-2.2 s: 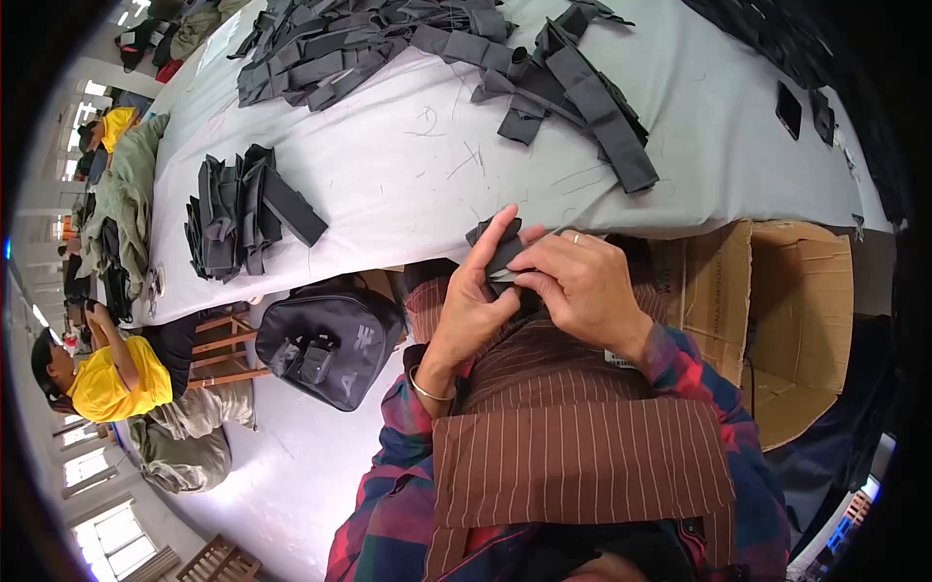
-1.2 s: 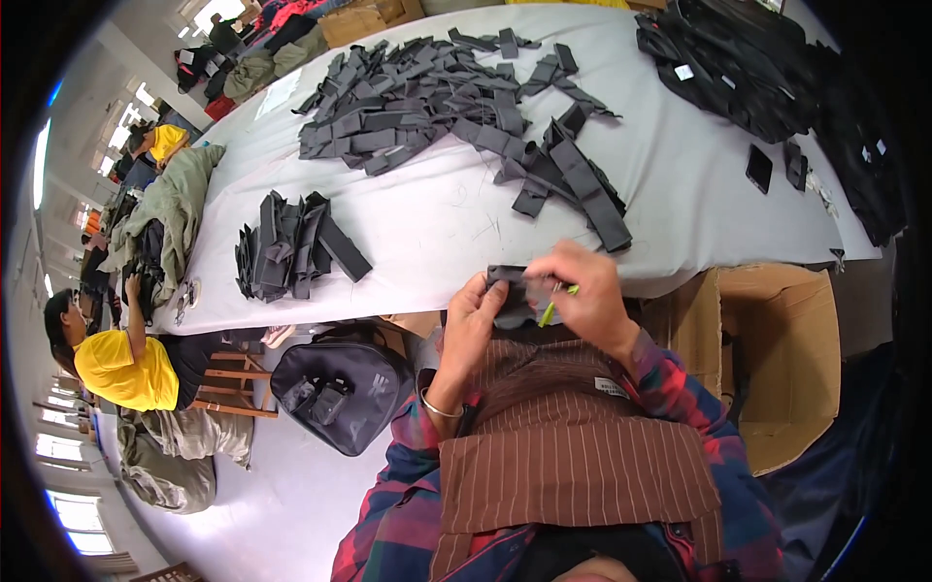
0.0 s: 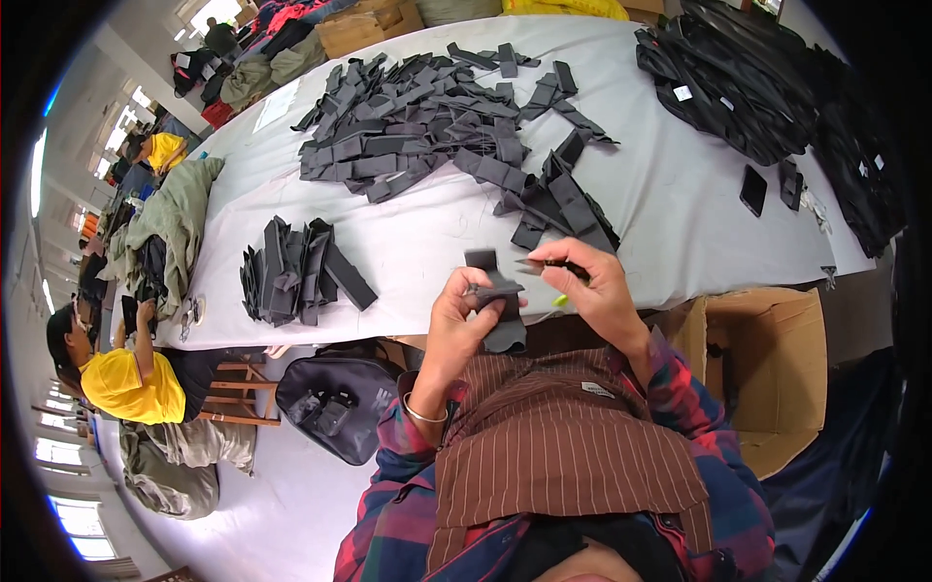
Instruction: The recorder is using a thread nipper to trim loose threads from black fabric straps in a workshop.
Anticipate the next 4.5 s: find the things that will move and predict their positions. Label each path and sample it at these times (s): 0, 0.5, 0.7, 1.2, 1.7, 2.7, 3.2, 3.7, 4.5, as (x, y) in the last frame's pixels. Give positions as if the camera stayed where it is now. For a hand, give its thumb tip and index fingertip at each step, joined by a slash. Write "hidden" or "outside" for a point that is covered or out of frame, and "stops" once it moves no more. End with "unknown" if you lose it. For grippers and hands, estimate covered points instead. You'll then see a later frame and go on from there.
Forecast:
thread nipper with yellow-green ribbon: (550, 265) (538, 271) (532, 272) (549, 271) (535, 293) (535, 268) (570, 242) (552, 266) (558, 287)
black fabric strap: (497, 300) (492, 254) (498, 252) (512, 257) (509, 263) (523, 257) (547, 260) (513, 266) (519, 279)
left hand: (499, 298)/(499, 291) (509, 276)/(487, 276) (515, 277)/(494, 272) (520, 279)/(495, 252) (501, 271)/(506, 256) (526, 292)/(528, 282) (537, 310)/(541, 277) (533, 269)/(529, 254) (523, 271)/(523, 266)
right hand: (541, 280)/(533, 263) (533, 280)/(532, 265) (533, 277)/(533, 264) (536, 284)/(531, 274) (542, 290)/(528, 279) (536, 274)/(540, 259) (553, 254)/(546, 225) (533, 277)/(528, 263) (560, 291)/(562, 279)

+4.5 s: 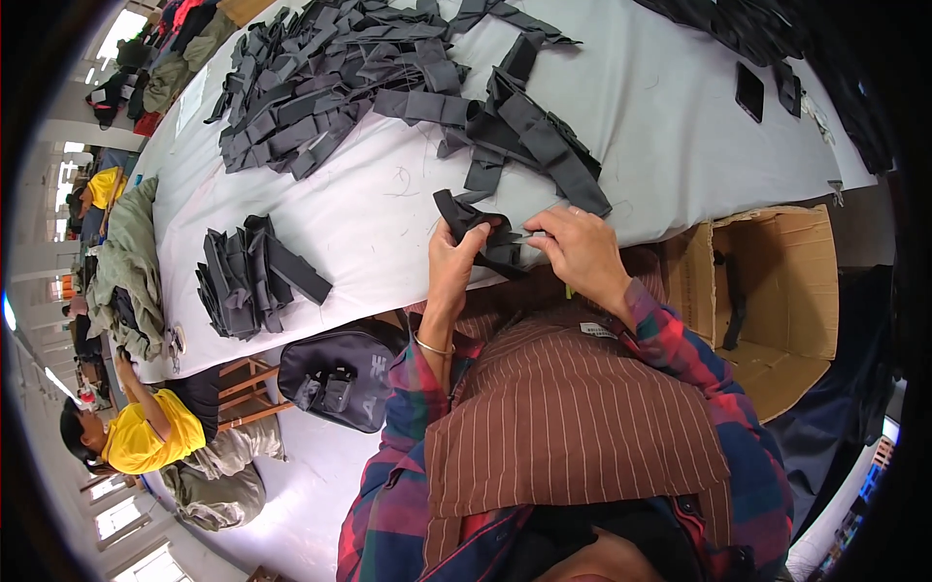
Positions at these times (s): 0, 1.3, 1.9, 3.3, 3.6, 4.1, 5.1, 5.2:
thread nipper with yellow-green ribbon: (532, 236) (529, 234) (522, 249) hidden (551, 240) (590, 190) (539, 144) (525, 143)
black fabric strap: (484, 233) (490, 232) (488, 233) (473, 234) (415, 257) (223, 270) stops
black fabric strap: (555, 151) (555, 151) (555, 151) (555, 151) (555, 151) (550, 155) (516, 186) (515, 187)
left hand: (486, 223)/(485, 214) (497, 232)/(494, 215) (493, 231)/(492, 213) (486, 234)/(486, 220) (437, 257)/(435, 248) (237, 264)/(216, 270) (518, 193)/(516, 194) (517, 194)/(514, 193)
right hand: (534, 241)/(535, 225) (538, 235)/(539, 231) (527, 250)/(533, 244) (515, 249)/(519, 245) (545, 236)/(540, 228) (571, 203)/(579, 169) (543, 148)/(537, 135) (533, 145)/(528, 136)

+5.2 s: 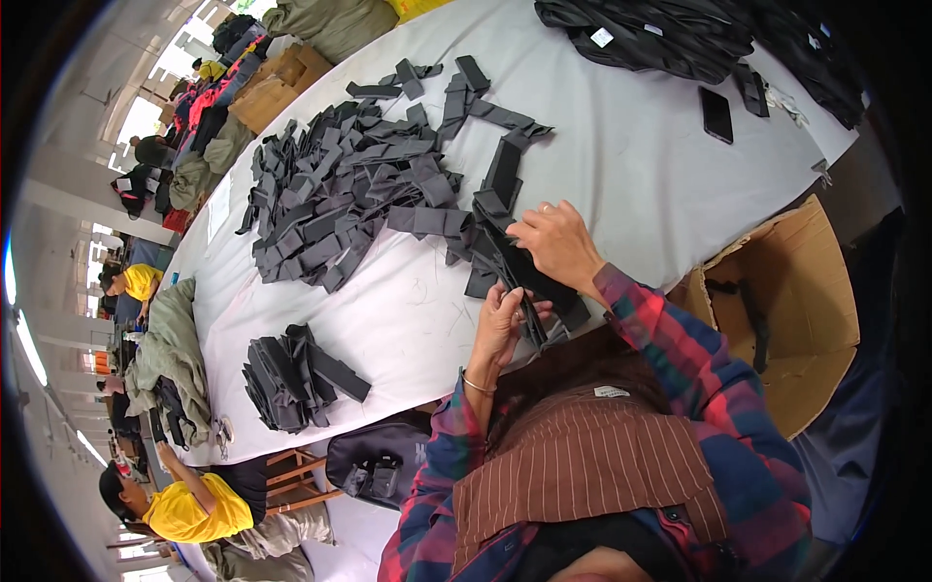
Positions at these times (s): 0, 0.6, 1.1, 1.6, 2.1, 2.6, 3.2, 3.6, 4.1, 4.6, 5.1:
thread nipper with yellow-green ribbon: (517, 240) (525, 281) (510, 313) (520, 309) (522, 320) (528, 331) (517, 336) (510, 335) (500, 347) (499, 336) (495, 306)
black fabric strap: (513, 284) (473, 309) (470, 317) (465, 333) (467, 334) (466, 339) (467, 339) (476, 341) (471, 342) (482, 352) (480, 357)
left hand: (519, 287)/(517, 285) (460, 303)/(481, 289) (458, 310)/(476, 296) (441, 321)/(467, 304) (440, 322)/(467, 304) (448, 327)/(467, 309) (451, 330)/(468, 312) (459, 331)/(475, 314) (456, 327)/(476, 324) (465, 330)/(486, 328) (469, 338)/(495, 337)
right hand: (524, 240)/(518, 233) (530, 281)/(526, 270) (518, 314)/(515, 306) (519, 315)/(517, 305) (515, 330)/(511, 317) (517, 328)/(514, 332) (510, 335)/(505, 343) (504, 336)/(499, 335) (501, 349)/(503, 341) (499, 344)/(500, 334) (497, 311)/(498, 300)

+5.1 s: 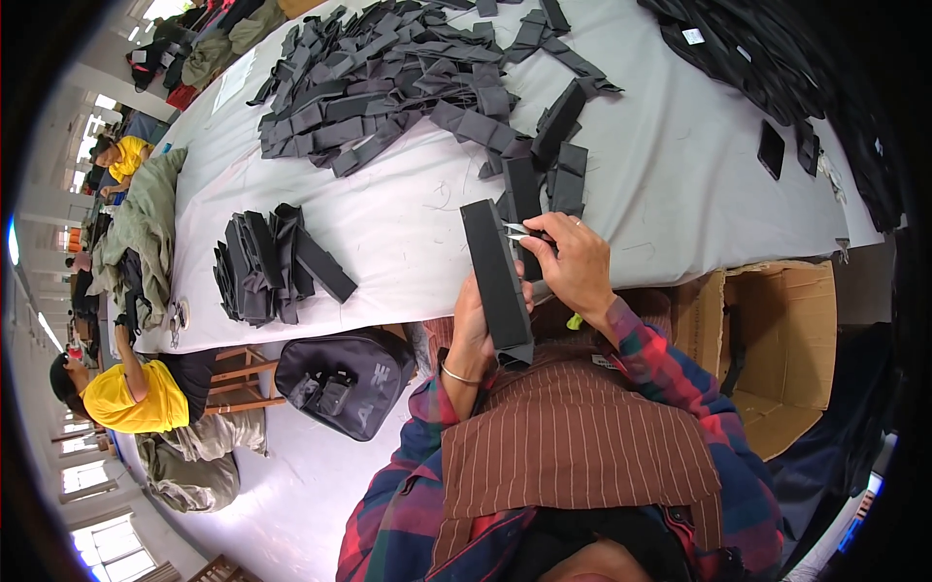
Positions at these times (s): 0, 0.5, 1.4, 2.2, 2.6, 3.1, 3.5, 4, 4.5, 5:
thread nipper with yellow-green ribbon: (529, 233) (532, 237) (539, 285) (540, 268) (522, 280) (568, 234) (565, 226) (536, 266) (536, 262) (525, 265)
black fabric strap: (498, 281) (502, 284) (512, 271) (506, 241) (503, 245) (521, 261) (514, 259) (499, 259) (509, 255) (509, 254)
left hand: (489, 258)/(516, 265) (496, 262)/(514, 266) (493, 248)/(516, 250) (511, 287)/(513, 259) (512, 281)/(510, 264) (515, 292)/(510, 270) (501, 282)/(506, 275) (486, 273)/(488, 266) (502, 280)/(496, 282) (506, 285)/(494, 282)
right hand: (529, 238)/(534, 227) (529, 239)/(533, 230) (514, 297)/(512, 261) (537, 275)/(537, 257) (529, 282)/(524, 265) (547, 237)/(543, 232) (542, 229)/(541, 212) (539, 272)/(541, 260) (539, 269)/(538, 254) (528, 266)/(529, 259)

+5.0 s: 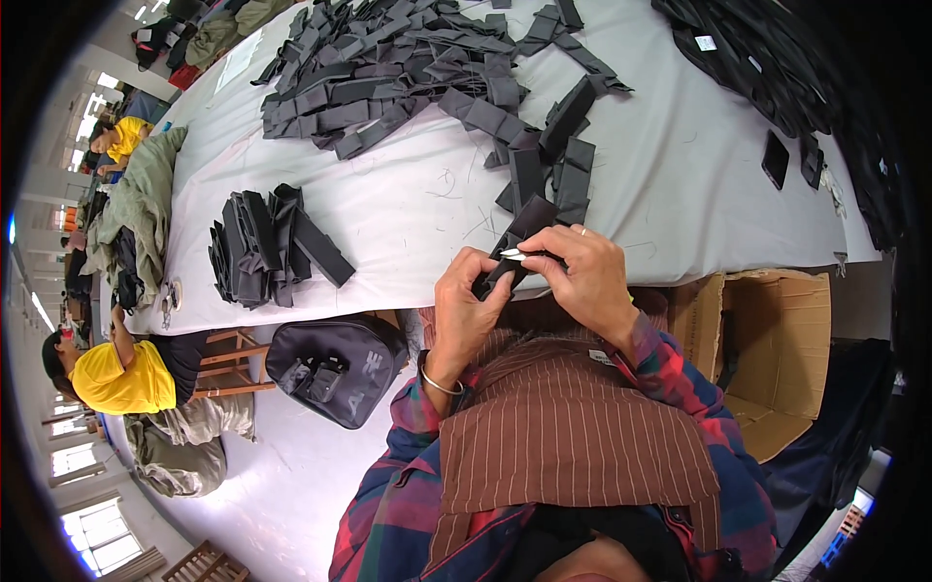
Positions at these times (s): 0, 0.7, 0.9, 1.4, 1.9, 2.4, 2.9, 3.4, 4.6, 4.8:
thread nipper with yellow-green ribbon: (529, 256) (535, 254) (520, 246) (510, 258) (509, 260) (507, 262) (500, 271) (496, 270) (522, 283) (527, 283)
black fabric strap: (513, 244) (512, 249) (488, 259) (478, 227) (477, 227) (475, 226) (468, 231) (467, 226) (492, 233) (493, 229)
left hand: (508, 276)/(496, 272) (499, 276)/(488, 270) (484, 277)/(478, 268) (472, 275)/(465, 273) (477, 279)/(470, 276) (477, 289)/(475, 286) (478, 293)/(476, 288) (474, 290)/(471, 293) (472, 257)/(474, 237) (496, 258)/(478, 231)
right hand: (532, 258)/(534, 250) (535, 258)/(536, 248) (513, 255)/(514, 235) (511, 262)/(512, 247) (514, 264)/(515, 254) (509, 266)/(512, 257) (502, 277)/(504, 267) (498, 274)/(501, 261) (528, 291)/(508, 270) (538, 287)/(515, 271)

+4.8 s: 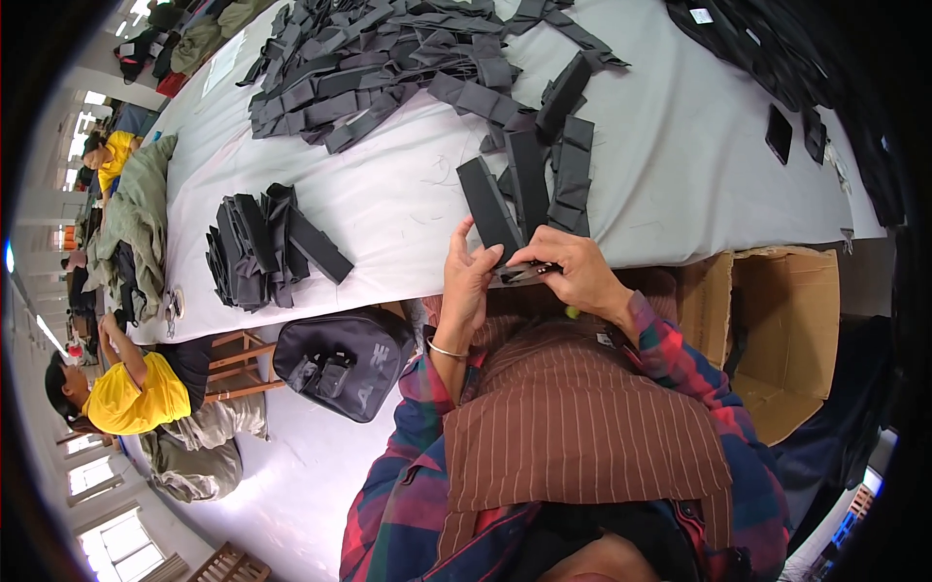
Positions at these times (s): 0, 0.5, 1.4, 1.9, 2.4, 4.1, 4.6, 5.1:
thread nipper with yellow-green ribbon: (530, 269) (541, 243) (556, 261) (581, 234) (562, 225) (538, 221) (555, 228) (526, 221)
black fabric strap: (492, 215) (491, 224) (482, 227) (527, 245) (524, 278) (518, 289) stops
left hand: (497, 245)/(477, 217) (503, 249)/(499, 237) (502, 245)/(498, 240) (506, 247)/(517, 250) (538, 261)/(527, 238) (495, 232)/(518, 233) stops
right hand: (542, 273)/(518, 258) (524, 247)/(525, 238) (552, 268)/(556, 257) (559, 243)/(557, 231) (544, 235)/(540, 238) (546, 227)/(538, 210) (558, 213)/(531, 188) (540, 221)/(530, 211)

